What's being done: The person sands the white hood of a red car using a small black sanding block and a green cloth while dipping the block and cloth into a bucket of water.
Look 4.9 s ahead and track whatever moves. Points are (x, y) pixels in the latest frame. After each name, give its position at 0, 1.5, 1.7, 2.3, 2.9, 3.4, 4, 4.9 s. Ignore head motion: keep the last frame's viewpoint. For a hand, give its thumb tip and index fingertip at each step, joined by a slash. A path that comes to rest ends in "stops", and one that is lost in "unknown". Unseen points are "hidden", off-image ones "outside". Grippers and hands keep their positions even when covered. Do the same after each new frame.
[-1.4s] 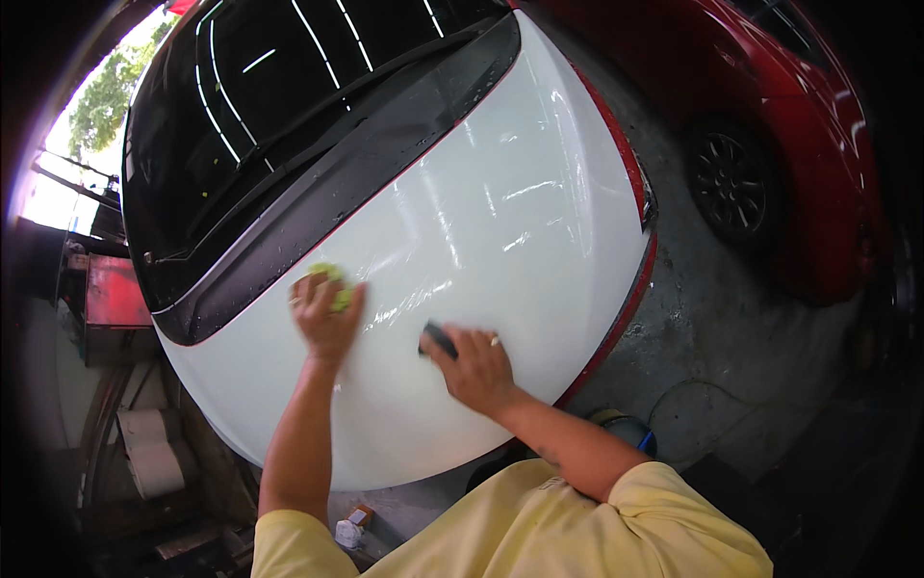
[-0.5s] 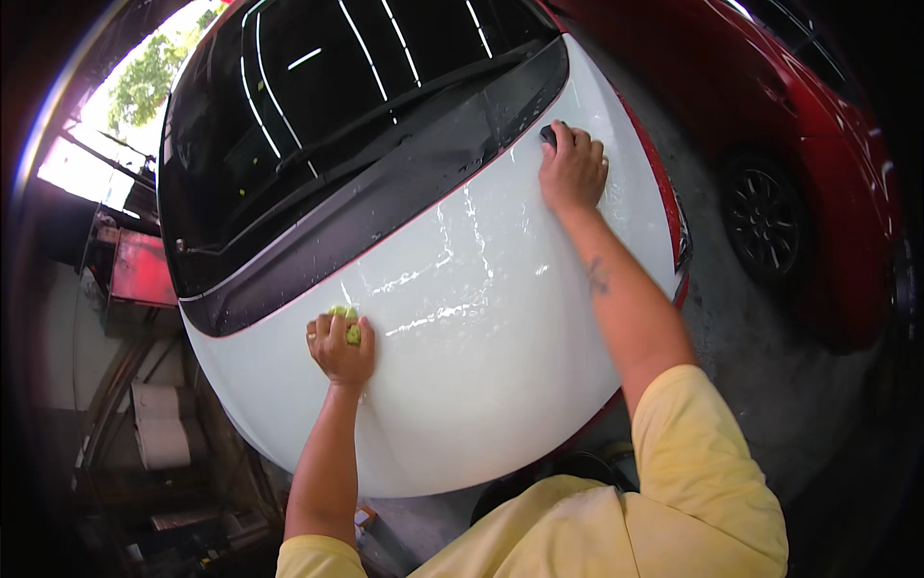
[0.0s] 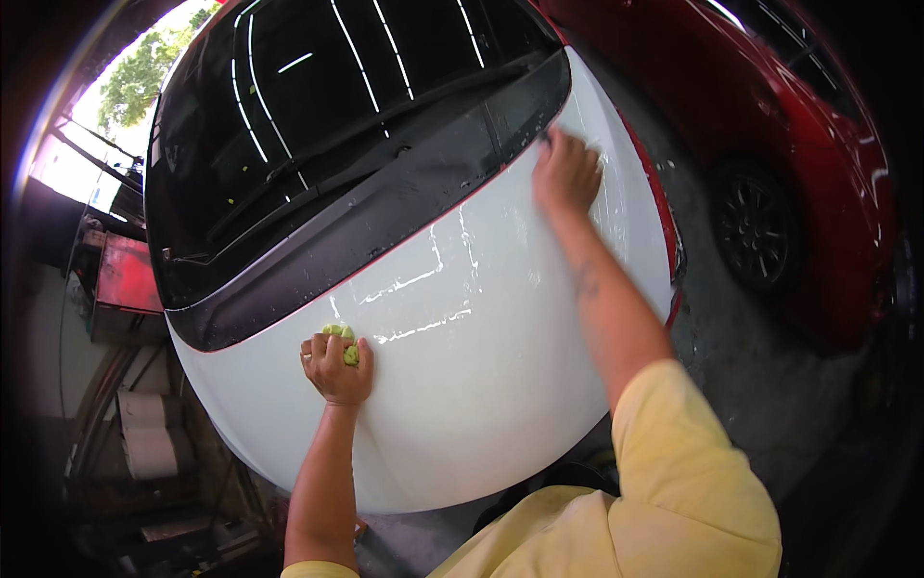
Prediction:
green cloth: (341, 342) (263, 378) (250, 370) (245, 362) (245, 359) (245, 361) (373, 266) (262, 358)
black sanding block: (546, 137) (526, 183) (356, 282) (293, 328) (268, 336) (292, 332) (551, 199) (366, 292)
left hand: (358, 342)/(347, 346) (276, 373)/(268, 371) (260, 368)/(246, 353) (256, 366)/(243, 353) (254, 366)/(244, 354) (251, 364)/(241, 355) (432, 263)/(425, 258) (267, 348)/(262, 356)
right hand: (539, 157)/(544, 141) (511, 195)/(515, 174) (368, 292)/(360, 272) (302, 333)/(295, 316) (287, 341)/(274, 324) (300, 334)/(293, 320) (539, 205)/(554, 181) (378, 299)/(363, 281)

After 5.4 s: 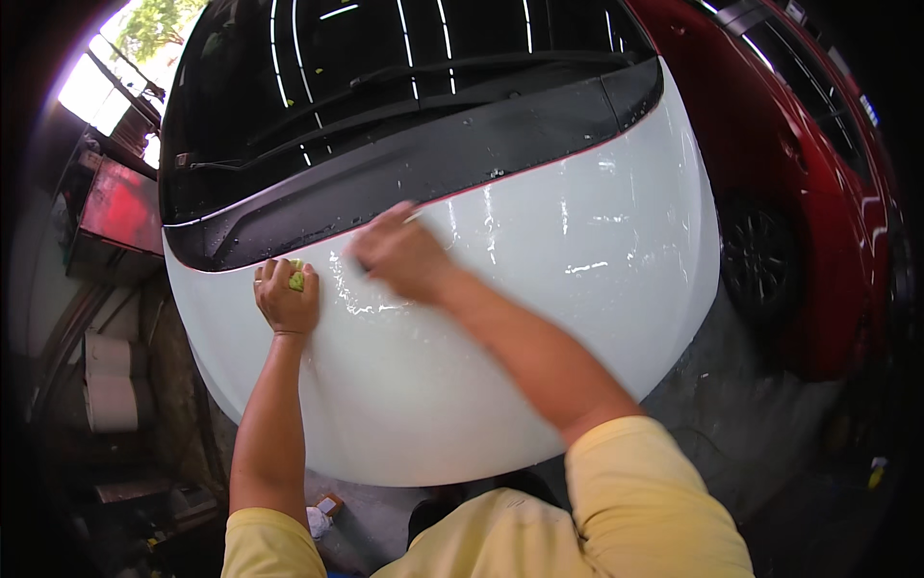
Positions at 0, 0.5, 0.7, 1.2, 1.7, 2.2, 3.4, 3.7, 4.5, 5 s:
green cloth: (296, 276) (300, 271) (231, 324) (247, 301) (211, 305) (208, 309) (379, 242) (233, 291) (184, 253) (186, 253)
black sanding block: (361, 260) (337, 255) (541, 182) (283, 275) (390, 247) (328, 255) (466, 314) (463, 242) (317, 289) (283, 280)
left hand: (309, 265)/(299, 272) (307, 267)/(299, 270) (238, 321)/(232, 319) (248, 299)/(243, 299) (215, 305)/(211, 303) (211, 307)/(207, 305) (409, 266)/(406, 258) (249, 283)/(245, 289) (187, 249)/(185, 251) (188, 250)/(186, 251)
right hand: (401, 263)/(382, 245) (367, 259)/(353, 245) (542, 195)/(533, 168) (289, 282)/(274, 262) (383, 257)/(376, 232) (330, 263)/(316, 243) (471, 313)/(493, 286) (454, 246)/(477, 222) (307, 281)/(320, 270) (277, 276)/(283, 261)

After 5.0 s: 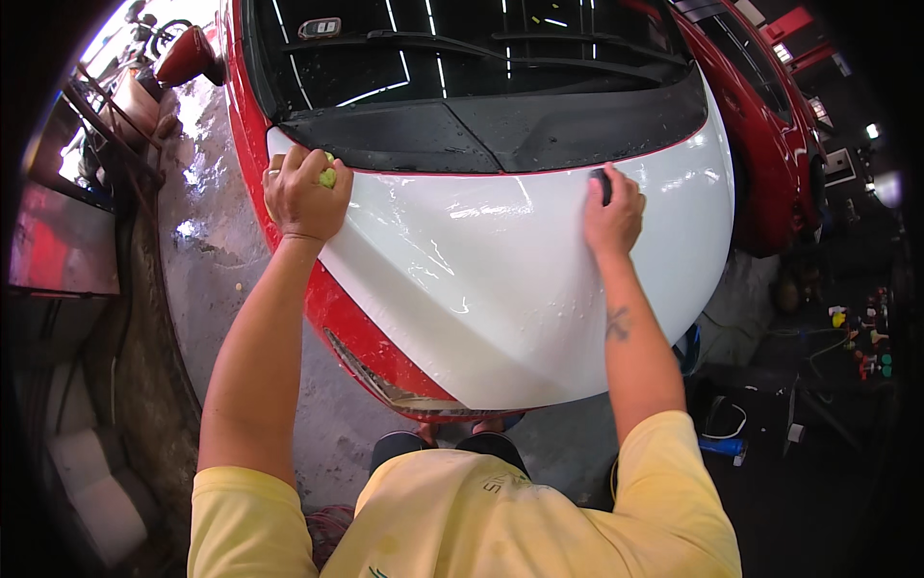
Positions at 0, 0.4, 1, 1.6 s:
black sanding block: (601, 185) (536, 188) (610, 187) (588, 180)
right hand: (580, 183)/(591, 166) (527, 197)/(535, 177) (588, 185)/(597, 168) (584, 188)/(593, 176)

